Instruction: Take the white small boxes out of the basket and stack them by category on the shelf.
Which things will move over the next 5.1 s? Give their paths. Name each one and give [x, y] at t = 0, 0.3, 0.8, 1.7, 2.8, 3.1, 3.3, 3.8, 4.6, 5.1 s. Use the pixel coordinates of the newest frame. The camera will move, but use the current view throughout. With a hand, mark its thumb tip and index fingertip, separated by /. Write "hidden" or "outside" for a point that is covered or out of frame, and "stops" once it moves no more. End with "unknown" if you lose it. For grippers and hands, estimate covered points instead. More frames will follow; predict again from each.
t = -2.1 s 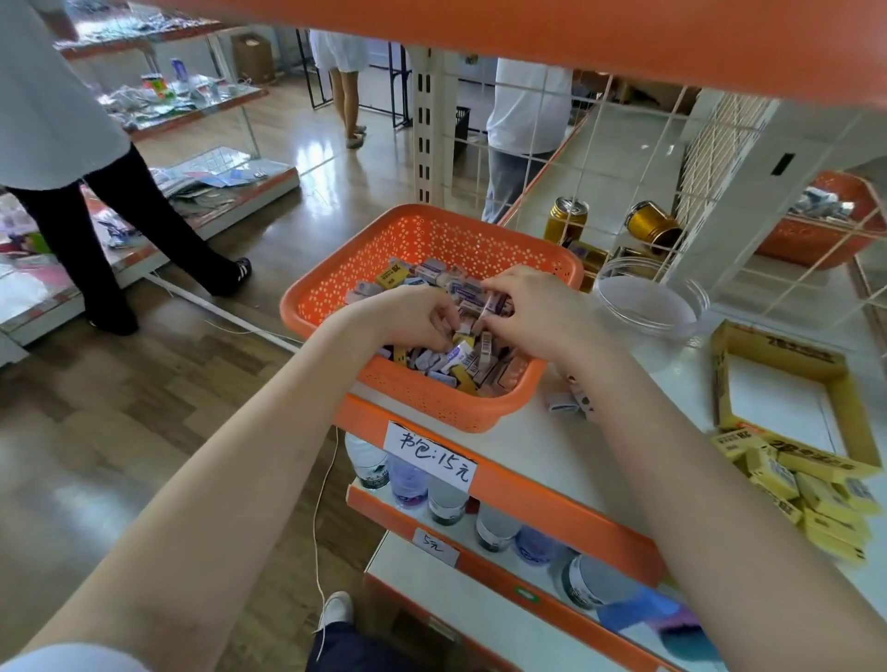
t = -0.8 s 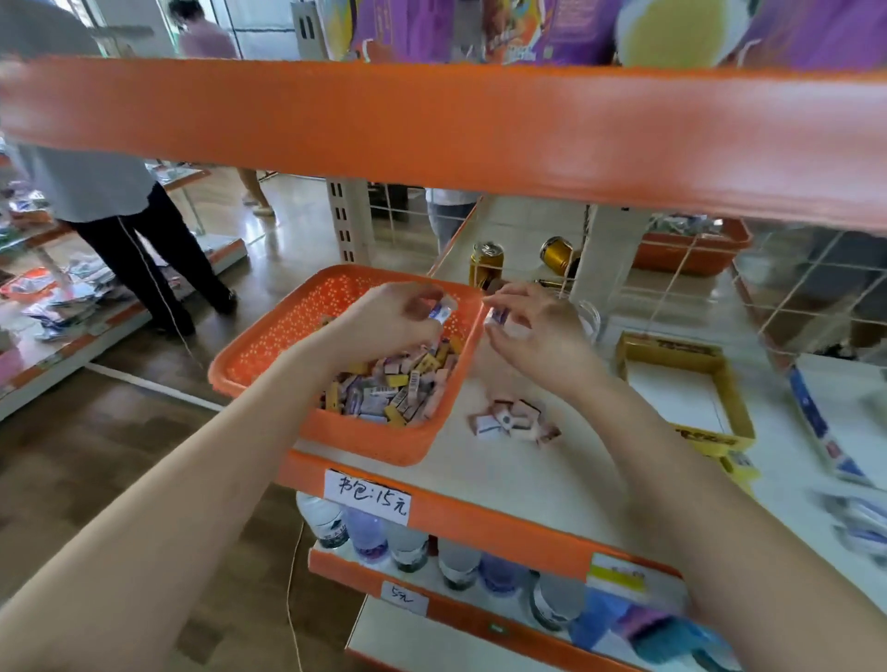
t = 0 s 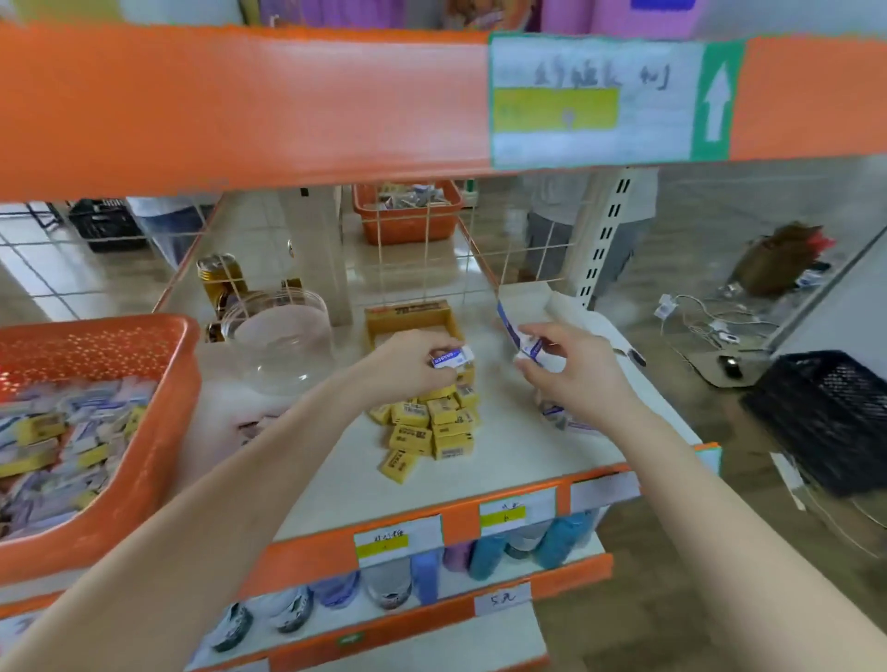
small white box with blue stripe: [450, 358] [527, 371] [549, 376] hidden hidden hidden hidden hidden hidden hidden
small white box with blue stripe: [531, 348] [615, 371] [603, 385] hidden hidden hidden hidden hidden hidden hidden
small white box with blue stripe: hidden hidden hidden hidden hidden hidden hidden [47, 437] outside outside
left hand: [455, 373]/[467, 348] [531, 381]/[538, 365] [548, 379]/[552, 360] [373, 330]/[395, 328] outside/[28, 439] [119, 468]/[122, 420] [123, 465]/[126, 423] [54, 471]/[55, 416] outside outside
right hand: [519, 361]/[516, 329] [599, 380]/[600, 348] [582, 390]/[596, 370] [420, 331]/[421, 313] [100, 408]/[82, 405] [130, 402]/[106, 407] [134, 397]/[103, 403] [133, 393]/[103, 396] [129, 448]/[121, 445] [117, 479]/[110, 454]

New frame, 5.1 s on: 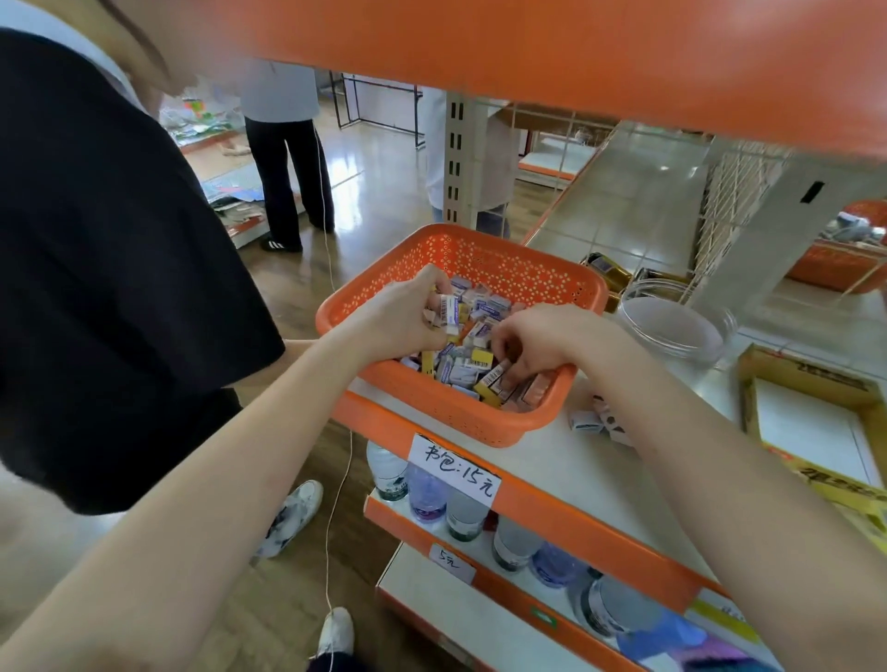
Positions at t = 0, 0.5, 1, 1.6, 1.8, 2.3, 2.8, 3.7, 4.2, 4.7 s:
small white box with blue stripe: [448, 312] [449, 315] [462, 299] [785, 374] outside outside hidden hidden hidden hidden
small white box with blue stripe: hidden [496, 373] [511, 307] [851, 403] outside outside hidden hidden hidden hidden
left hand: [446, 338]/[450, 294] [447, 339]/[452, 294] [461, 324]/[460, 278] [771, 392]/[790, 347] outside outside [881, 464]/outside [466, 330]/[479, 300] [438, 342]/[450, 319] [436, 369]/[442, 359]
right hand: [500, 385]/[500, 363] [507, 371]/[495, 359] [513, 318]/[505, 297] [867, 424]/[853, 393] outside outside outside [555, 324]/[542, 309] [500, 346]/[474, 335] [490, 363]/[473, 358]

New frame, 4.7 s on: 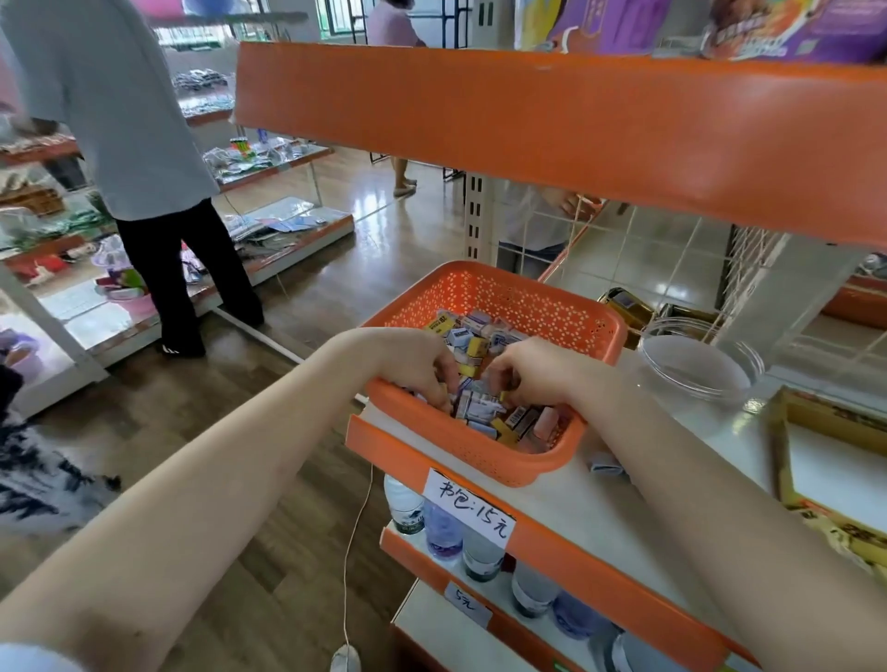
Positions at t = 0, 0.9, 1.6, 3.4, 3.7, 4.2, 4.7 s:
small yellow box: hidden [514, 333] [870, 524] hidden hidden hidden hidden
small yellow box: hidden [572, 343] outside hidden hidden hidden hidden
left hand: [452, 404]/[459, 394] [504, 354]/[527, 310] [852, 545]/outside [447, 371]/[454, 313] [450, 375]/[458, 356] [449, 367]/[456, 312] [457, 365]/[463, 342]
right hand: [507, 399]/[489, 393] [588, 344]/[582, 332] outside [485, 370]/[482, 296] [485, 361]/[484, 297] [487, 364]/[470, 334] [491, 359]/[472, 341]

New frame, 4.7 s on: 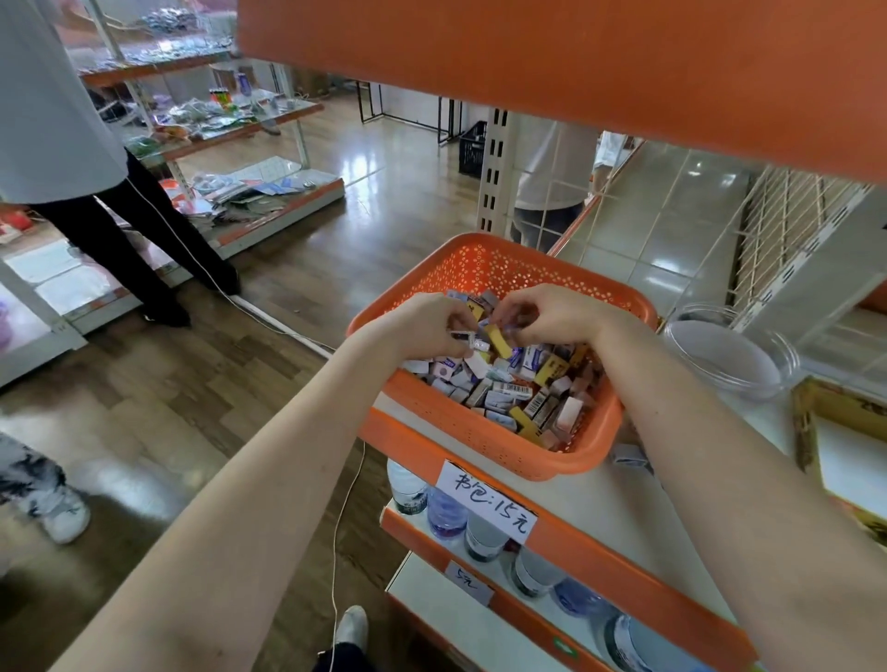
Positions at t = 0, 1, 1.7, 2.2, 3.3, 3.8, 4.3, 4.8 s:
small white box with dark label: hidden [458, 288] [459, 289] [626, 340] [708, 492] hidden hidden hidden
small white box: hidden hidden [504, 318] [667, 317] hidden hidden hidden hidden
left hand: [472, 349]/[478, 324] [470, 301]/[473, 275] [469, 307]/[473, 277] [627, 351]/[655, 290] [722, 510]/[733, 448] [496, 344]/[512, 312] [483, 399]/[511, 373] [479, 399]/[489, 378]
right hand: [507, 343]/[488, 323] [488, 349]/[474, 339] [497, 333]/[498, 320] [672, 315]/[669, 293] [728, 404]/[704, 381] [572, 350]/[557, 334] [549, 364]/[522, 345] [521, 397]/[507, 378]

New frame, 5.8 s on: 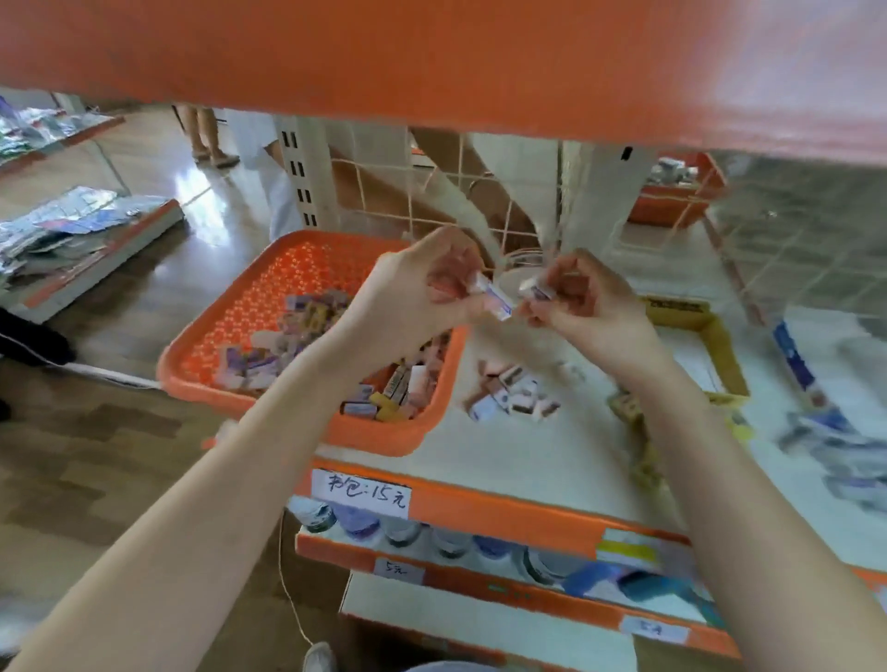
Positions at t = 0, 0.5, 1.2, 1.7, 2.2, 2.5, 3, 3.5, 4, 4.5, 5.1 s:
small white box with blue stripe: [492, 295] [852, 424] [864, 449] hidden hidden hidden hidden hidden hidden hidden hidden
small white box with blue stripe: [535, 290] outside outside hidden hidden hidden hidden hidden hidden hidden hidden
left hand: [498, 304]/[476, 274] [823, 433]/[863, 412] [862, 493]/[861, 415] outside outside/[858, 407] outside/[858, 408] outside/[881, 429] [850, 533]/outside [855, 427]/[885, 326] [382, 348]/[373, 279] [317, 340]/[335, 305]
right hand: [523, 304]/[542, 287] outside outside outside outside outside outside outside outside/[886, 413] [469, 322]/[455, 309] [379, 341]/[374, 313]

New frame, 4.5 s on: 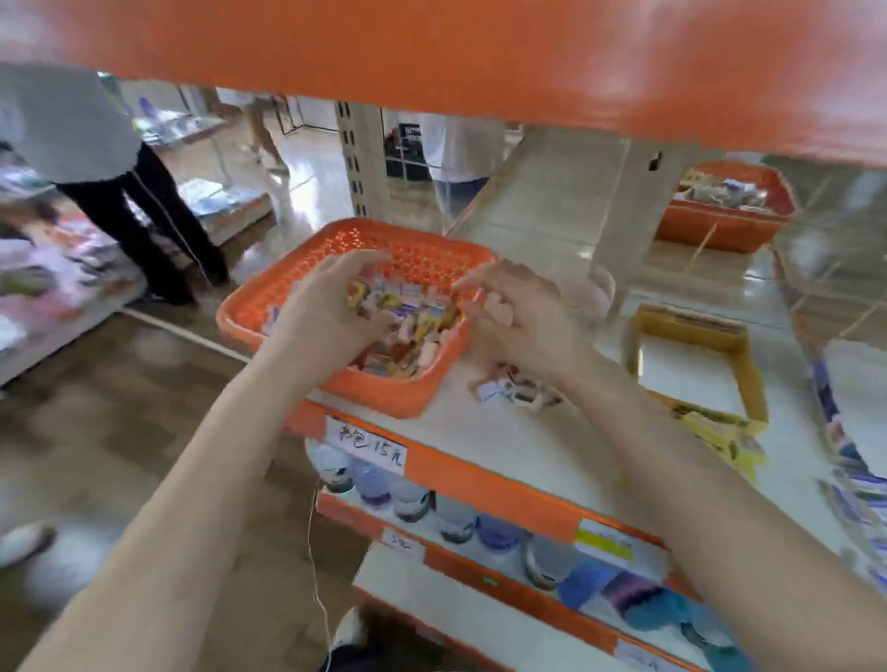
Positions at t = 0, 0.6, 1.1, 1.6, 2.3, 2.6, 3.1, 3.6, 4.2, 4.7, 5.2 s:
small white box with blue stripe: hidden hidden hidden [385, 268] [864, 469] outside hidden hidden hidden hidden hidden
small white box with blue stripe: hidden hidden [385, 327] [419, 262] outside outside hidden hidden hidden hidden hidden
left hand: [389, 317]/[390, 256] [344, 311]/[364, 283] [365, 312]/[371, 306] [376, 261]/[381, 253] [834, 447]/[851, 450] [880, 533]/outside [752, 404]/[766, 396] [383, 288]/[392, 279] [376, 331]/[398, 318] [371, 333]/[402, 310] [374, 331]/[396, 305]
right hand: [467, 303]/[460, 292] [397, 319]/[398, 295] [395, 326]/[398, 318] [429, 259]/[423, 250] outside outside [822, 384]/[800, 367] [492, 288]/[476, 277] [417, 326]/[408, 309] [396, 337]/[397, 307] [394, 348]/[408, 319]

